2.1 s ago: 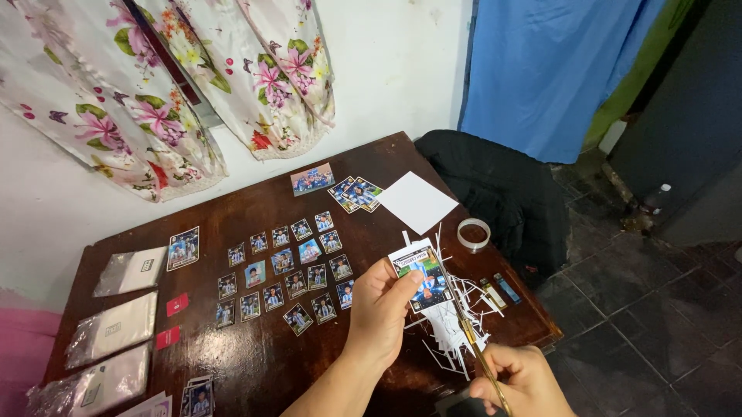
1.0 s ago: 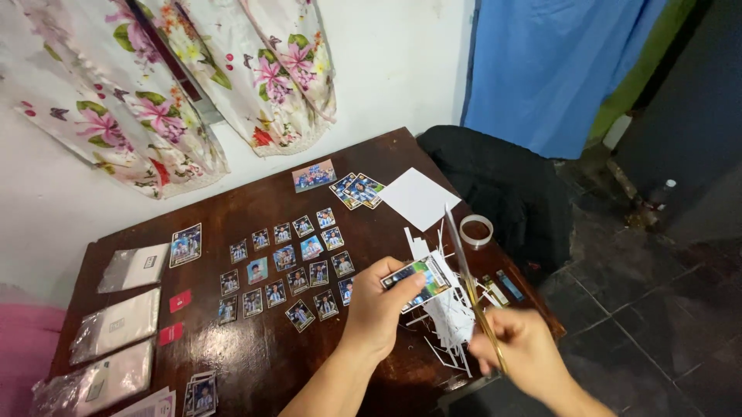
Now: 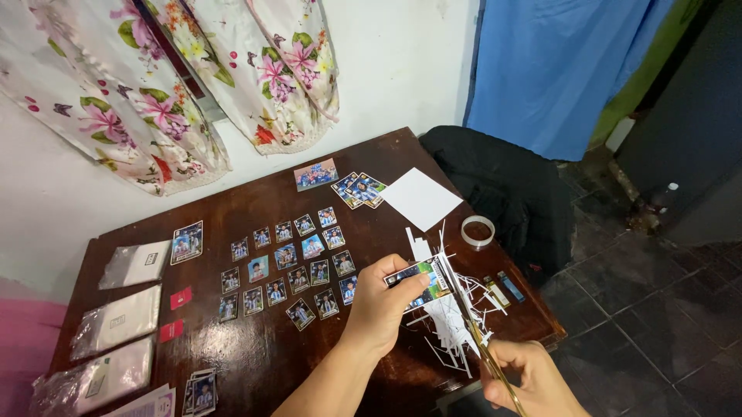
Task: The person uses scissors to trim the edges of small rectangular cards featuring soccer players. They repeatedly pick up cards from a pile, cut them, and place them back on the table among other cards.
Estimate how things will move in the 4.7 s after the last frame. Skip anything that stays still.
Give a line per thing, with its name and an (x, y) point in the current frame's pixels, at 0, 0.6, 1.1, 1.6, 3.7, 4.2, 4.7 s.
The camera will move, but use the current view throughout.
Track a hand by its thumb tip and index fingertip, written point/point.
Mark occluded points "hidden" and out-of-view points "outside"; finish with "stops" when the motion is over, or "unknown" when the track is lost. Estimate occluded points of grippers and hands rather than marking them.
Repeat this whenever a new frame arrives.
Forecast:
left hand: (426, 279)/(421, 283) (429, 280)/(423, 285) (428, 281)/(425, 283) (431, 278)/(428, 281) (209, 349)/(203, 342) (211, 402)/(181, 406) (211, 388)/(201, 397)

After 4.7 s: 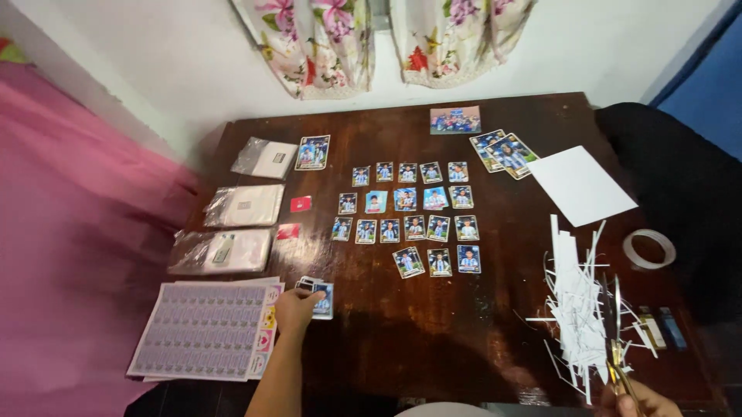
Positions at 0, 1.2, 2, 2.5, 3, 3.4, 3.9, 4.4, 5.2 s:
gold-handled scissors: hidden (727, 407) (719, 403) (699, 397) (697, 395) (706, 397) (707, 399) outside (711, 405)
soccer card with blue background: (321, 301) outside outside outside outside outside outside (698, 371) (698, 330)
left hand: (324, 293)/(313, 296) outside outside outside outside outside outside (733, 372)/(719, 372) (717, 329)/(711, 325)

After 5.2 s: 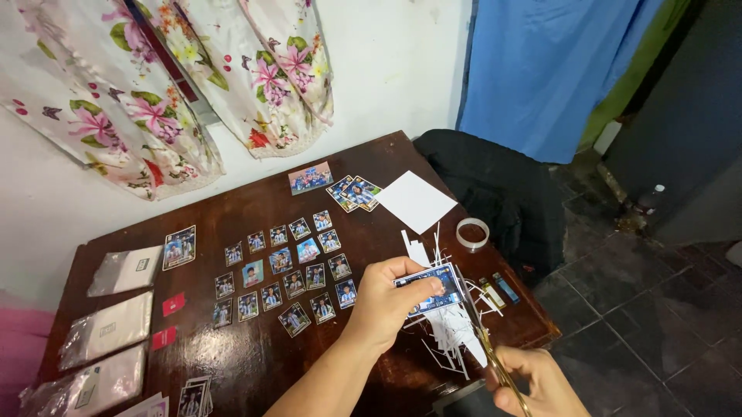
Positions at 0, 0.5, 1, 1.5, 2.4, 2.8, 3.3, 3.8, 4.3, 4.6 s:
gold-handled scissors: (485, 339) (484, 339) (485, 341) (486, 338) (502, 301) (486, 260) (470, 333) stops
soccer card with blue background: (430, 290) (433, 292) (433, 293) (434, 292) (441, 277) (441, 292) (425, 273) stops
left hand: (438, 284)/(437, 282) (441, 284)/(440, 285) (442, 285)/(440, 286) (442, 285)/(441, 283) (441, 287)/(449, 280) (438, 299)/(441, 301) (418, 272)/(420, 277) stops
right hand: (498, 387)/(505, 388) (493, 387)/(511, 391) (495, 388)/(511, 394) (490, 391)/(516, 394) (490, 350)/(506, 358) (473, 307)/(475, 313) (484, 386)/(491, 387) (482, 385)/(494, 387) (477, 386)/(491, 393) (469, 385)/(493, 391)

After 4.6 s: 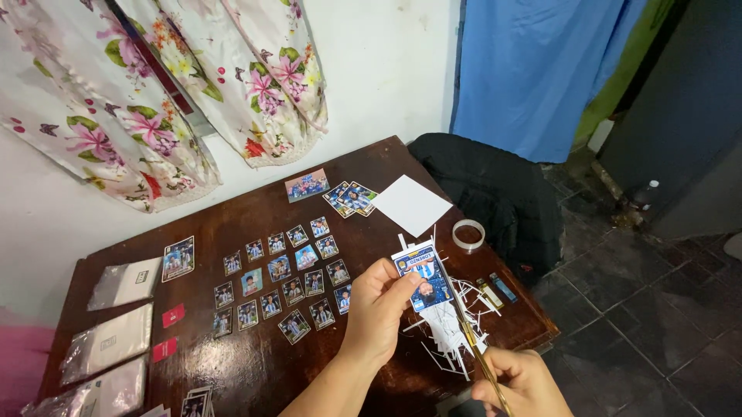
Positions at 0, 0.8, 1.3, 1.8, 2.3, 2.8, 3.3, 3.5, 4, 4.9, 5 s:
gold-handled scissors: (470, 335) (471, 332) (465, 344) (471, 335) (472, 337) (471, 339) (472, 341) (471, 341) (474, 340) (489, 269) (488, 265)
soccer card with blue background: (422, 277) (430, 283) (398, 269) (418, 297) (419, 300) (417, 303) (416, 305) (417, 304) (420, 300) (441, 308) (444, 316)
left hand: (415, 275)/(416, 281) (422, 281)/(425, 285) (388, 266)/(389, 271) (416, 290)/(414, 295) (418, 293)/(416, 298) (416, 295)/(417, 298) (417, 296)/(418, 298) (418, 295)/(419, 299) (422, 295)/(425, 292) (435, 313)/(442, 311) (438, 318)/(443, 317)
right hand: (470, 387)/(494, 392) (469, 381)/(492, 389) (478, 399)/(509, 397) (493, 387)/(497, 396) (492, 390)/(502, 393) (491, 393)/(506, 396) (491, 401)/(509, 398) (489, 398)/(512, 398) (479, 395)/(512, 395) (482, 329)/(483, 325) (472, 322)/(473, 319)

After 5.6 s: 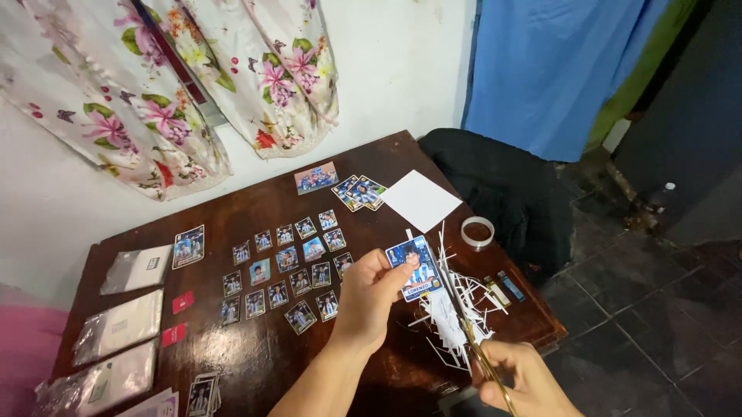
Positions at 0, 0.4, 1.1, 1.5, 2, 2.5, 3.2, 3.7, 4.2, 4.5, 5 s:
gold-handled scissors: (468, 331) (467, 329) (468, 324) (469, 329) (468, 331) (470, 331) (473, 330) (493, 314) (499, 325) (488, 332) (500, 351)
soccer card with blue background: (414, 269) (421, 270) (422, 272) (422, 273) (421, 275) (422, 276) (430, 285) (420, 286) (265, 299) (244, 319) (350, 300)
left hand: (413, 262)/(409, 276) (418, 265)/(418, 274) (416, 271)/(417, 275) (420, 269)/(420, 277) (419, 271)/(420, 279) (419, 271)/(420, 277) (427, 280)/(426, 287) (415, 284)/(416, 289) (264, 304)/(265, 304) (240, 319)/(242, 321) (349, 295)/(336, 297)
right hand: (485, 382)/(491, 384) (484, 382)/(481, 382) (482, 383)/(483, 381) (489, 389)/(496, 388) (482, 390)/(497, 391) (470, 388)/(496, 387) (473, 383)/(497, 387) (484, 364)/(502, 374) (494, 363)/(499, 366) (481, 369)/(487, 375) (492, 389)/(496, 389)

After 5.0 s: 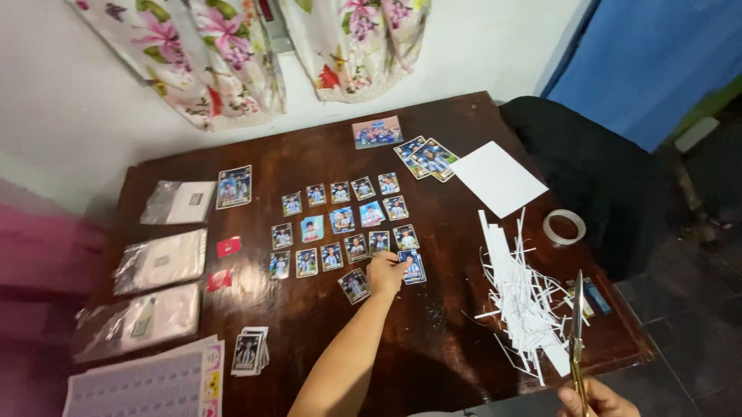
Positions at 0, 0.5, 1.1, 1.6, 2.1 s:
gold-handled scissors: (576, 350) (583, 349) (585, 325) (580, 327) (588, 349)
left hand: (409, 261)/(394, 261) (411, 268)/(392, 262) (255, 354)/(223, 363) (385, 299)/(373, 286) (421, 290)/(403, 260)
right hand: (562, 385)/(565, 386) (570, 389)/(576, 394) (595, 351)/(578, 362) (583, 363)/(573, 361) (585, 396)/(582, 389)

